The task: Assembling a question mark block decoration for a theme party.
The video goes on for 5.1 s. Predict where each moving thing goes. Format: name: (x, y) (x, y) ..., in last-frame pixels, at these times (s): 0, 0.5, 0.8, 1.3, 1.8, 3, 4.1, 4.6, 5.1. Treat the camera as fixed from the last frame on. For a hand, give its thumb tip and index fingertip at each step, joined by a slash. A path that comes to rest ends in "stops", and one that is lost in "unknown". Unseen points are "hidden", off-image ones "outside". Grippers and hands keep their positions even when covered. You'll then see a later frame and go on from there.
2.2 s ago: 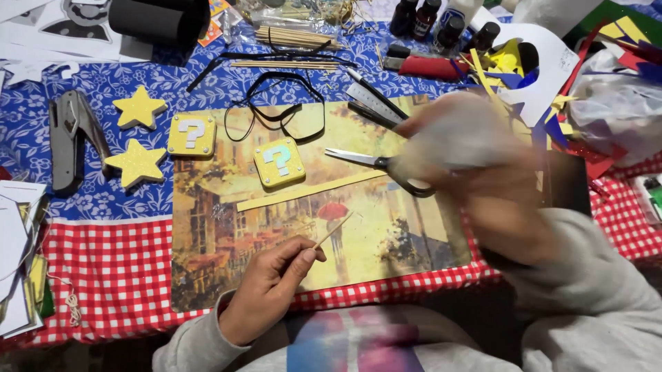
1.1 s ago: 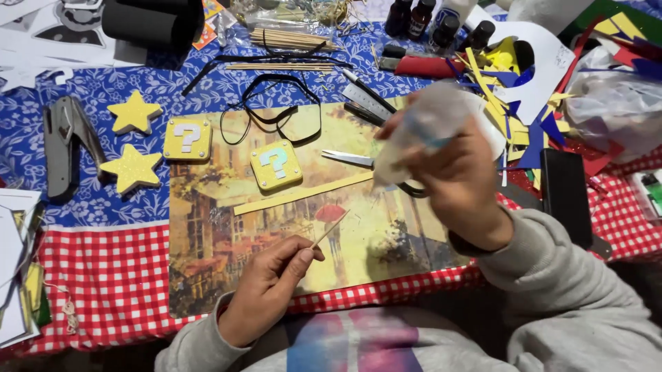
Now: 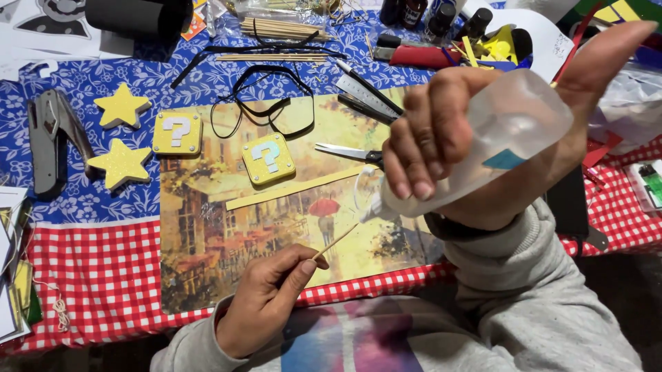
translucent plastic glue bottle: (481, 145) (476, 212) (465, 201) (454, 215) (459, 230) (429, 209) (427, 240) (432, 239) (447, 206)
thin wooden skewer: (314, 257) (314, 255) (314, 255) (313, 253) (313, 252) (301, 242) (309, 247) stops
left hand: (311, 263)/(319, 265) (312, 261)/(321, 264) (311, 259)/(320, 263) (310, 258)/(321, 261) (310, 258)/(321, 261) (301, 248)/(310, 250) (308, 252)/(319, 255) (312, 254)/(322, 257) (308, 251)/(324, 253)
right hand: (593, 65)/(465, 158) (480, 197)/(423, 221) (538, 208)/(415, 243) (622, 143)/(405, 236) (481, 237)/(420, 239) (434, 269)/(396, 174) (392, 262)/(410, 215) (395, 257)/(408, 210) (413, 240)/(436, 176)

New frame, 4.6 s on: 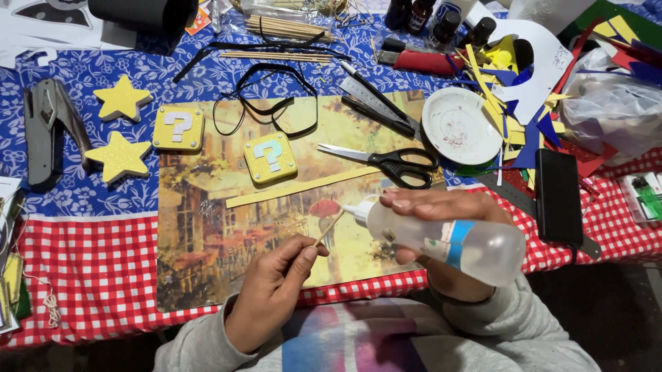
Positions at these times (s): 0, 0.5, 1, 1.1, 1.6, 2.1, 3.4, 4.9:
translucent plastic glue bottle: (440, 238) (459, 205) (454, 192) (454, 188) (456, 172) (446, 207) (432, 168) (446, 190)
right hand: (402, 256)/(417, 209) (425, 238)/(448, 175) (419, 207)/(434, 181) (415, 202)/(434, 173) (436, 205)/(433, 127) (411, 238)/(425, 189) (416, 201)/(413, 141) (402, 221)/(426, 167)

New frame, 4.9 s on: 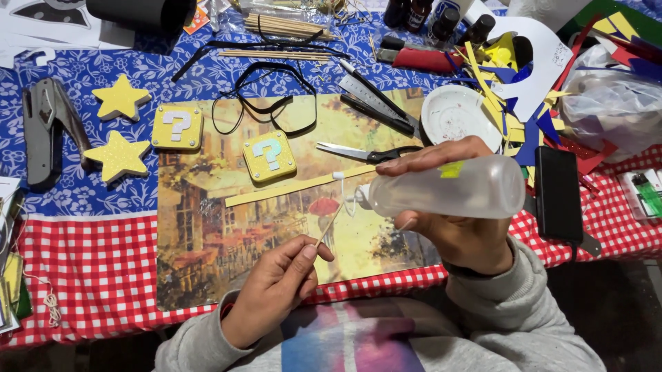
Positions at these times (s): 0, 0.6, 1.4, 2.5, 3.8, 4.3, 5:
translucent plastic glue bottle: (443, 189) (440, 186) (439, 218) (442, 201) (432, 200) (446, 187) (434, 198)
right hand: (400, 220)/(423, 166) (397, 208)/(419, 174) (380, 243)/(394, 190) (400, 218)/(426, 173) (395, 209)/(420, 177) (408, 197)/(427, 170) (393, 207)/(420, 179)

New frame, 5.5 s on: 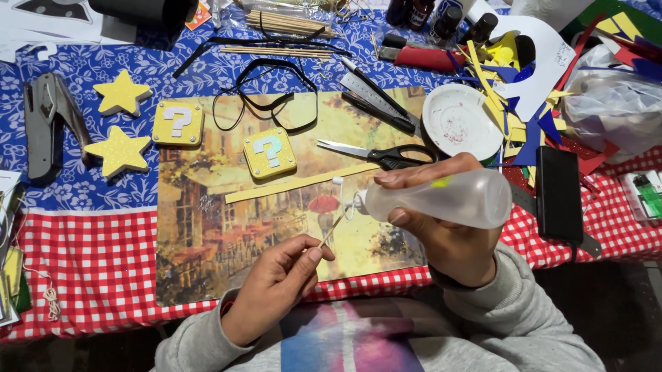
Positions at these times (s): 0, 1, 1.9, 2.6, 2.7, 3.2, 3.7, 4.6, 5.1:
translucent plastic glue bottle: (434, 199) (452, 168) (429, 145) (430, 146) (424, 150) (430, 145) (434, 142) (441, 143) (440, 146)
right hand: (396, 209)/(424, 174) (422, 179)/(438, 152) (422, 147)/(410, 137) (417, 153)/(412, 136) (414, 154)/(408, 141) (420, 150)/(413, 135) (424, 144)/(415, 133) (432, 147)/(428, 130) (429, 150)/(429, 130)

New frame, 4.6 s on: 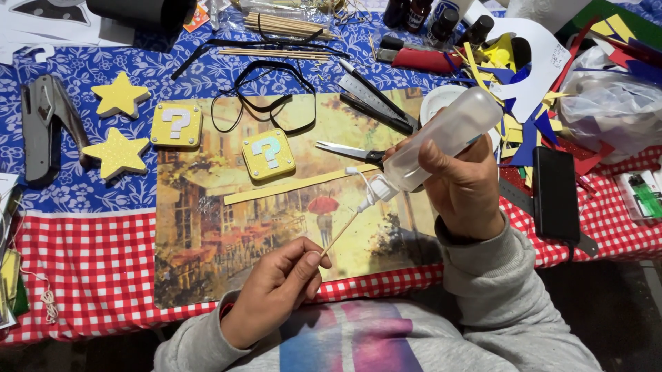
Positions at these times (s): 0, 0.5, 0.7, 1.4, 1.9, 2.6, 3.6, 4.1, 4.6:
translucent plastic glue bottle: (438, 144) (436, 147) (436, 147) (434, 146) (434, 147) (441, 158) (425, 193) (422, 191) (418, 195)
right hand: (428, 147)/(425, 131) (426, 151)/(425, 131) (424, 152)/(426, 132) (423, 151)/(424, 132) (423, 150)/(424, 126) (419, 164)/(430, 141) (383, 206)/(406, 179) (382, 202)/(402, 175) (376, 208)/(397, 180)

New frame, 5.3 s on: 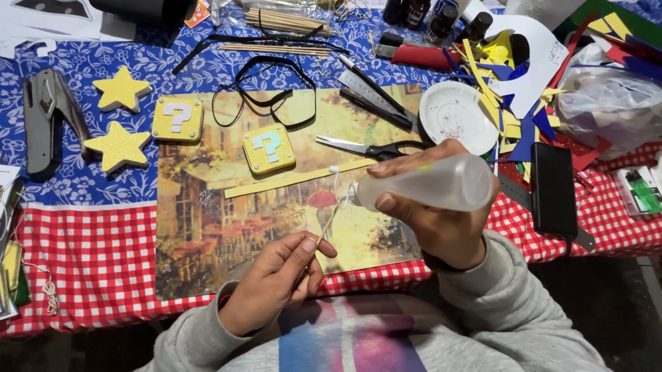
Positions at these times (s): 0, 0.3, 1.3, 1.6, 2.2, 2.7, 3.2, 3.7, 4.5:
translucent plastic glue bottle: (424, 186) (422, 185) (422, 183) (422, 191) (410, 198) (411, 196) (416, 176) (407, 185) (462, 76)
thin wooden skewer: (311, 254) (311, 252) (310, 255) (309, 259) (305, 268) (304, 263) (305, 263) (305, 264) (296, 267)
right hand: (376, 198)/(401, 171) (378, 198)/(408, 166) (376, 196)/(404, 168) (376, 198)/(404, 171) (368, 207)/(389, 181) (368, 206)/(393, 179) (374, 188)/(396, 163) (364, 195)/(390, 172) (429, 85)/(457, 58)

